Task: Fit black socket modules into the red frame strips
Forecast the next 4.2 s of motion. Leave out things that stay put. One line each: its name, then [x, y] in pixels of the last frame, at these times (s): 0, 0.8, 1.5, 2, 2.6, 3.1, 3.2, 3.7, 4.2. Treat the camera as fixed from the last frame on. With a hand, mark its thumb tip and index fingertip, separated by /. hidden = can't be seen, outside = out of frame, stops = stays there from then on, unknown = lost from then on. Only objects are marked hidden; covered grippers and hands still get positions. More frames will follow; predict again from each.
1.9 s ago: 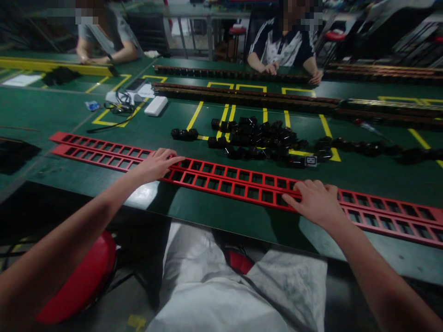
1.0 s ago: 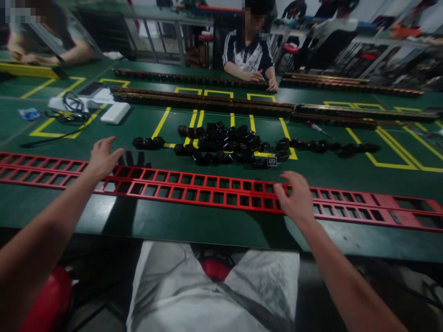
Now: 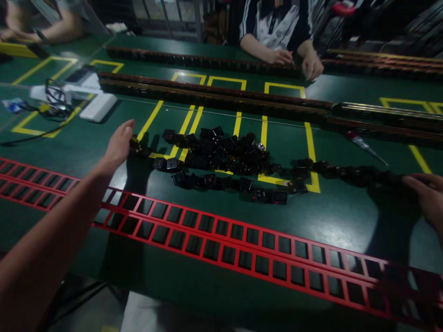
pair of red frame strips: [201, 234] [201, 234] [208, 231] [214, 230] [213, 233] [210, 226] stops
pile of black socket modules: [225, 159] [228, 169] [222, 172] stops
black socket module: hidden hidden hidden hidden hidden hidden hidden [308, 219] [317, 292]
left hand: [130, 125]/[133, 120] [186, 140]/[194, 138] [188, 231]/[197, 224] [191, 232]/[192, 226] [189, 231]/[190, 226] [188, 230]/[190, 226] [189, 230]/[190, 226] [192, 231]/[192, 225] [180, 246]/[178, 243]

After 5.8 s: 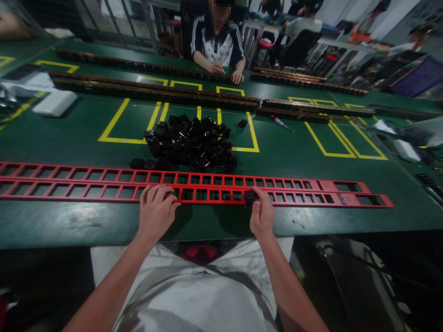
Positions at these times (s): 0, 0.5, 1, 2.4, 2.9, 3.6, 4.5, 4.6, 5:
black socket module: [250, 196] [252, 196] [252, 196] [193, 176] stops
left hand: [176, 200]/[175, 203] [167, 199]/[166, 201] [172, 190]/[177, 185] [183, 189]/[191, 175] [186, 192]/[193, 181] stops
right hand: [256, 201]/[252, 188] [258, 200]/[255, 187] [258, 200]/[255, 187] [201, 181]/[191, 172] [199, 184]/[194, 174] [200, 182]/[190, 176] [198, 183]/[193, 179] [197, 183]/[193, 180] [228, 167]/[230, 160]

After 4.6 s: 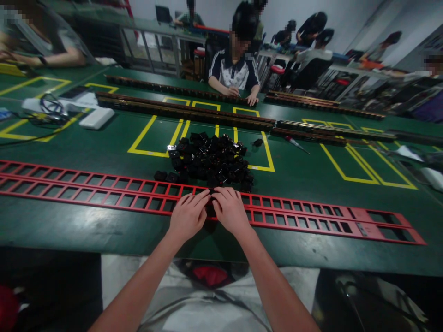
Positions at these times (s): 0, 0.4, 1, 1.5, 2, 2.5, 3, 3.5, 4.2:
black socket module: [248, 183] [250, 186] [252, 186] [226, 199] [214, 205] [211, 211] stops
left hand: [203, 206]/[212, 197] [204, 207]/[212, 196] [203, 206]/[211, 196] [203, 206]/[211, 195] [206, 210]/[211, 198] [205, 212]/[206, 212] [201, 216]/[210, 206] [203, 216]/[211, 204] [204, 213]/[210, 205]
right hand: [214, 200]/[210, 196] [244, 186]/[246, 179] [248, 188]/[248, 182] [230, 206]/[227, 201] [222, 211]/[216, 208] [213, 220]/[211, 211] [218, 219]/[212, 215] stops

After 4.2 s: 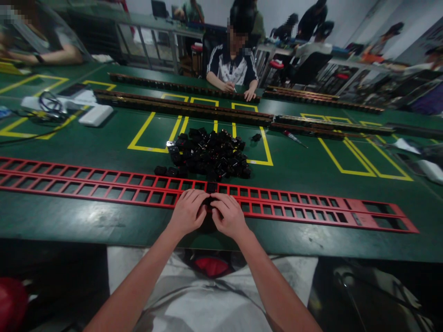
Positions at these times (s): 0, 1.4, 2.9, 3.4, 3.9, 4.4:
black socket module: [172, 172] [172, 172] [167, 171] [203, 173] [212, 176] [205, 181]
left hand: [204, 205]/[210, 197] [204, 205]/[209, 198] [166, 172]/[165, 164] [206, 174]/[209, 165] [209, 175]/[216, 173] [206, 178]/[211, 175]
right hand: [216, 208]/[209, 206] [215, 209]/[210, 208] [214, 208]/[209, 209] [214, 208]/[209, 208] [228, 190]/[222, 187] [230, 177]/[227, 176]

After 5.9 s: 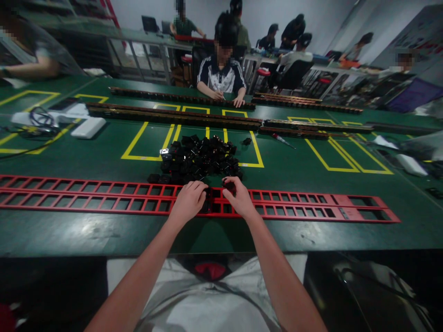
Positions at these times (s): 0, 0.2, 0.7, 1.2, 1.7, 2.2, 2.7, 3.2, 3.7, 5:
black socket module: [229, 187] [227, 190] [224, 193] [221, 192] [219, 193] [219, 194] [219, 194] stops
right hand: [225, 190]/[223, 184] [223, 192]/[223, 186] [217, 195]/[217, 187] [219, 198]/[216, 187] [217, 199]/[214, 190] [217, 198]/[216, 192] [216, 198]/[214, 191] [216, 196]/[215, 190] [220, 189]/[222, 175] [235, 187]/[228, 176]

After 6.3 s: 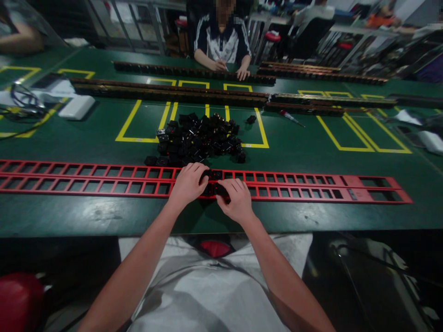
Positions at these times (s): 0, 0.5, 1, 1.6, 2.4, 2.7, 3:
right hand: [218, 194]/[218, 183] [218, 194]/[217, 183] [218, 194]/[217, 183] [219, 195]/[216, 183] [219, 185]/[218, 184] [242, 157]/[242, 147] [238, 163]/[239, 151]

